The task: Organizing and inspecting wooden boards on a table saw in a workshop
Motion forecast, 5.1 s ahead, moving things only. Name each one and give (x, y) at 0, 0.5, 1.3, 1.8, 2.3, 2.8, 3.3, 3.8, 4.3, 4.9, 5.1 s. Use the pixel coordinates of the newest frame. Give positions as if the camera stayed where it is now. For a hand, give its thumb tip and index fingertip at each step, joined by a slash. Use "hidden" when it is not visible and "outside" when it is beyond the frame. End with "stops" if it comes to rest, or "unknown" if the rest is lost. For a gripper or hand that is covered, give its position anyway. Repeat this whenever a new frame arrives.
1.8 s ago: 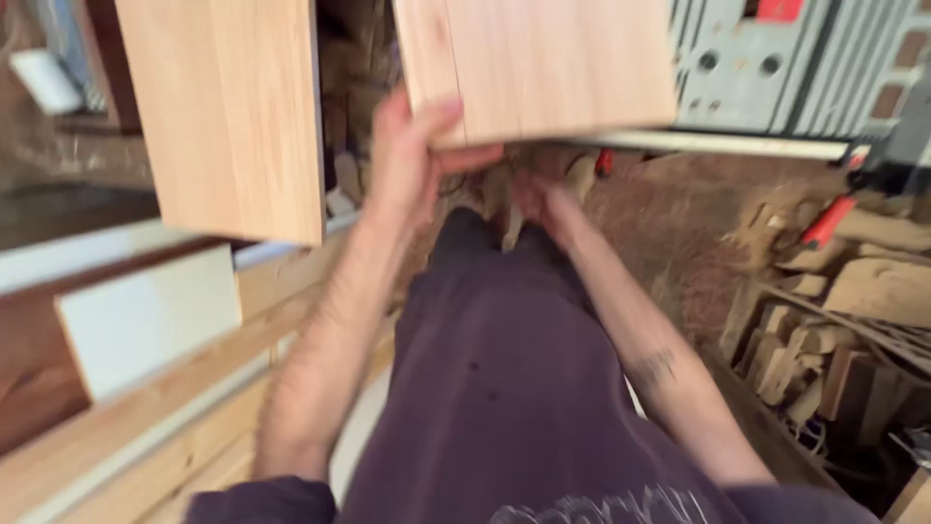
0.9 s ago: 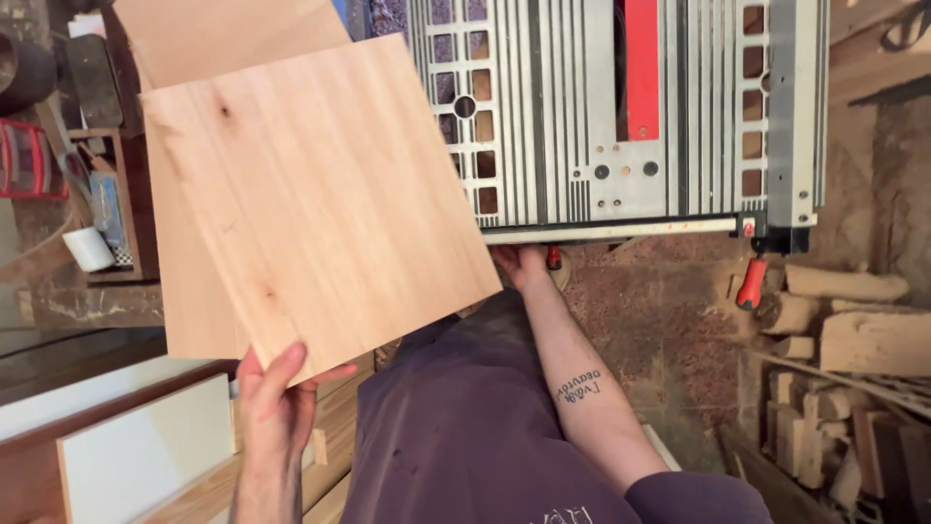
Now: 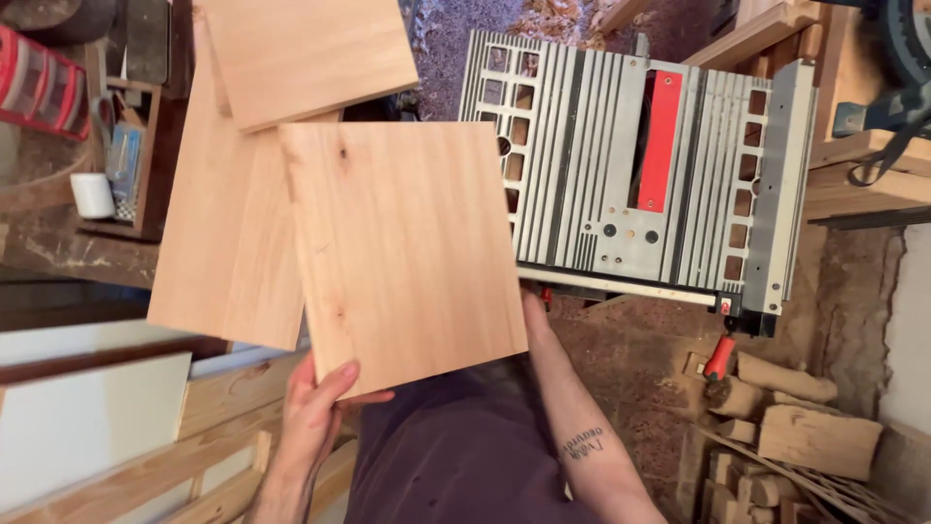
knotty wooden board with pencil line: (404, 255) (560, 305) (732, 347) (711, 329) (708, 305) (717, 289) (722, 292) (729, 288) (736, 278) (727, 273) (727, 269)
left hand: (353, 369)/(358, 340) (500, 402)/(496, 369) (659, 412)/(644, 379) (652, 390)/(637, 361) (650, 364)/(641, 346) (658, 341)/(635, 335) (723, 362)/(721, 381) (737, 360)/(745, 379) (747, 350)/(759, 372) (738, 345)/(753, 370) (741, 343)/(755, 368)
right hand: (525, 272)/(505, 274) (634, 318)/(612, 327) (787, 378)/(807, 349) (712, 407)/(721, 343) (704, 405)/(699, 322) (723, 305)/(740, 229) (749, 293)/(762, 211) (749, 285)/(763, 204) (758, 277)/(772, 195) (749, 271)/(766, 188) (748, 264)/(764, 183)

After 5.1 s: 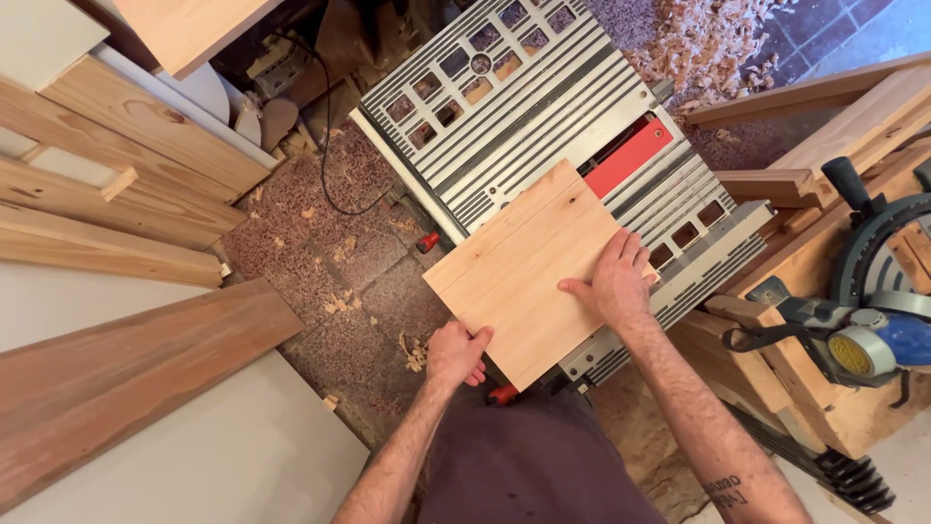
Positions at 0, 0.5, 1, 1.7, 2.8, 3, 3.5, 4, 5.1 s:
knotty wooden board with pencil line: (535, 274) (546, 267) (564, 259) (593, 239) (643, 199) (654, 193) (673, 179) (690, 166) (727, 144)
left hand: (490, 335)/(484, 365) (501, 328)/(496, 362) (519, 319)/(513, 353) (546, 301)/(541, 336) (597, 261)/(597, 291) (607, 254)/(607, 285) (626, 247)/(628, 271) (641, 229)/(642, 256) (677, 198)/(681, 229)
right hand: (558, 288)/(624, 233) (566, 283)/(632, 229) (585, 272)/(648, 219) (612, 253)/(674, 199) (662, 215)/(725, 162) (674, 209)/(734, 154) (696, 196)/(757, 137) (725, 181)/(785, 126) (783, 147)/(814, 109)

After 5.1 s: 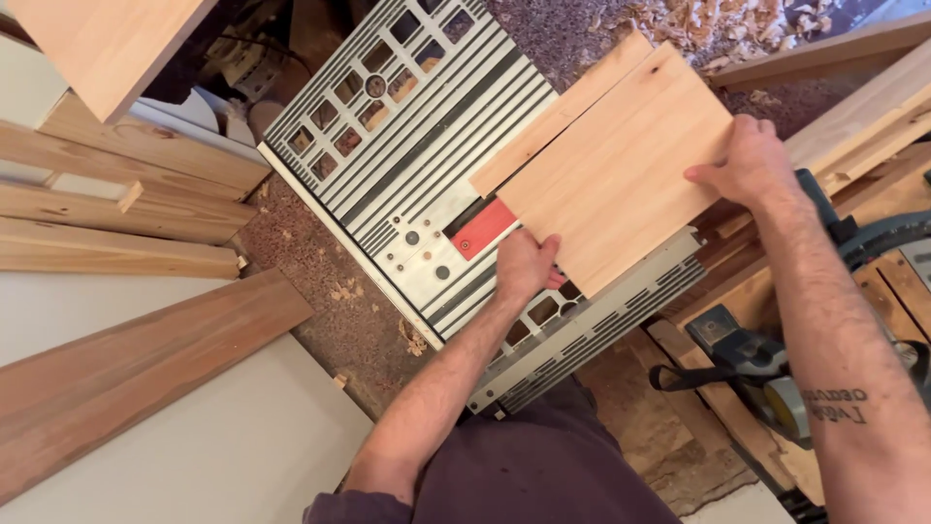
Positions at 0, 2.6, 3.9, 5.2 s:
knotty wooden board with pencil line: (618, 172) hidden outside outside
left hand: (558, 236)/(560, 271) outside outside outside

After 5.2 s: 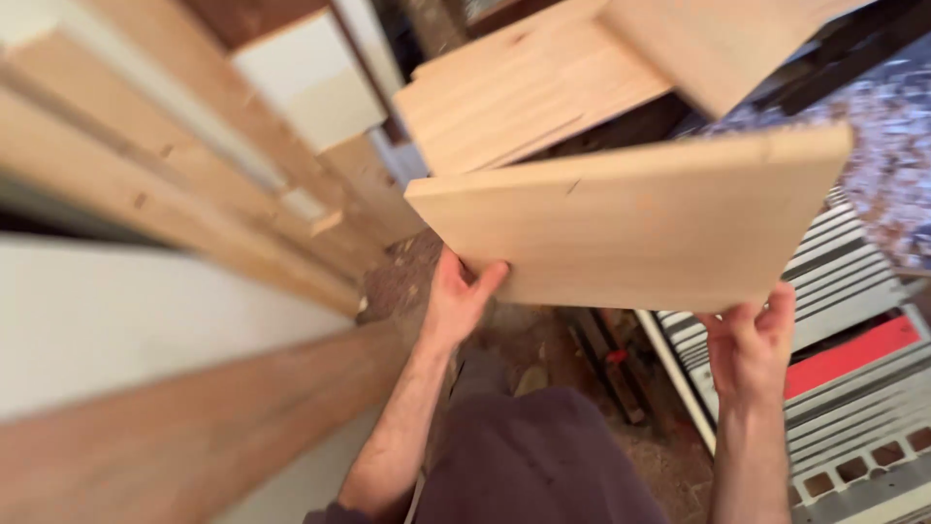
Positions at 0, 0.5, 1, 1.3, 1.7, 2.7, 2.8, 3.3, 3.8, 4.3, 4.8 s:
plain pale wooden board: (628, 226) outside outside outside (743, 503) (733, 479) (731, 476) (739, 485) (766, 504) (756, 503) (773, 516)
left hand: (498, 269)/(482, 232) (451, 407)/(450, 392) outside/(542, 516) outside/(591, 503) (659, 502)/(647, 476) (677, 514)/(654, 500) (670, 518)/(651, 508) outside outside outside outside
right hand: (743, 301)/(758, 296) outside outside outside (770, 522)/(813, 502) (760, 495)/(834, 465) (762, 497)/(836, 469) (776, 501)/(843, 469) (789, 507)/(857, 477) (781, 504)/(856, 478) (785, 497)/(861, 473)

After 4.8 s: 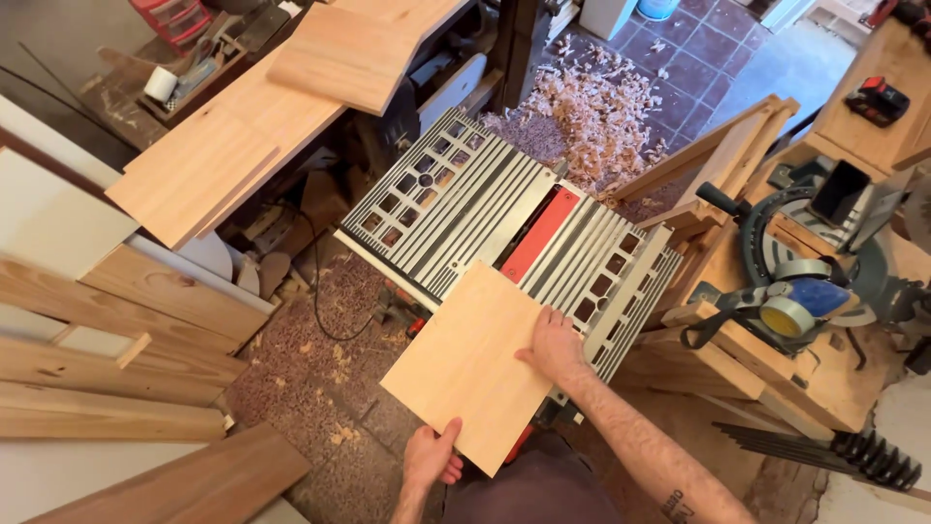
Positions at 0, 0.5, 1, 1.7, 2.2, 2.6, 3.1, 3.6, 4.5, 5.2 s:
plain pale wooden board: (477, 367) (471, 367) (474, 367) (478, 384) (360, 409) (241, 455) (236, 280) (369, 122) (391, 153) hidden
left hand: (461, 420)/(460, 466) (463, 419)/(454, 450) (463, 419)/(454, 443) (444, 443)/(439, 428) outside/(236, 507) (94, 519)/(91, 500) (86, 233)/(91, 223) (258, 65)/(258, 65) (341, 25)/(337, 33) unknown
right hand: (513, 355)/(550, 307) (515, 355)/(551, 306) (516, 354)/(553, 305) (513, 363)/(543, 338) (389, 415)/(398, 396) (357, 329)/(367, 326) (410, 283)/(412, 282) (311, 247)/(313, 250) outside/(415, 15) outside

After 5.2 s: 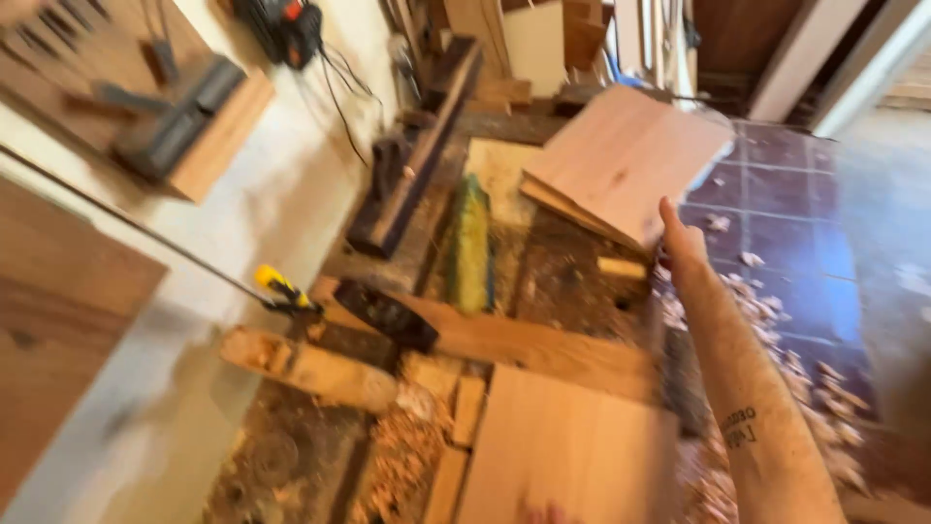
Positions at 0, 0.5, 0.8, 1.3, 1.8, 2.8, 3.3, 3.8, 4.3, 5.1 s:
glued wooden panel with knots: (628, 160) (645, 160) (619, 317) hidden hidden hidden hidden hidden hidden hidden
glued wooden panel: (575, 213) (582, 219) (518, 399) hidden hidden hidden hidden hidden hidden hidden
right hand: (658, 203)/(664, 233) (656, 189)/(686, 206) (691, 428)/(686, 378) unknown

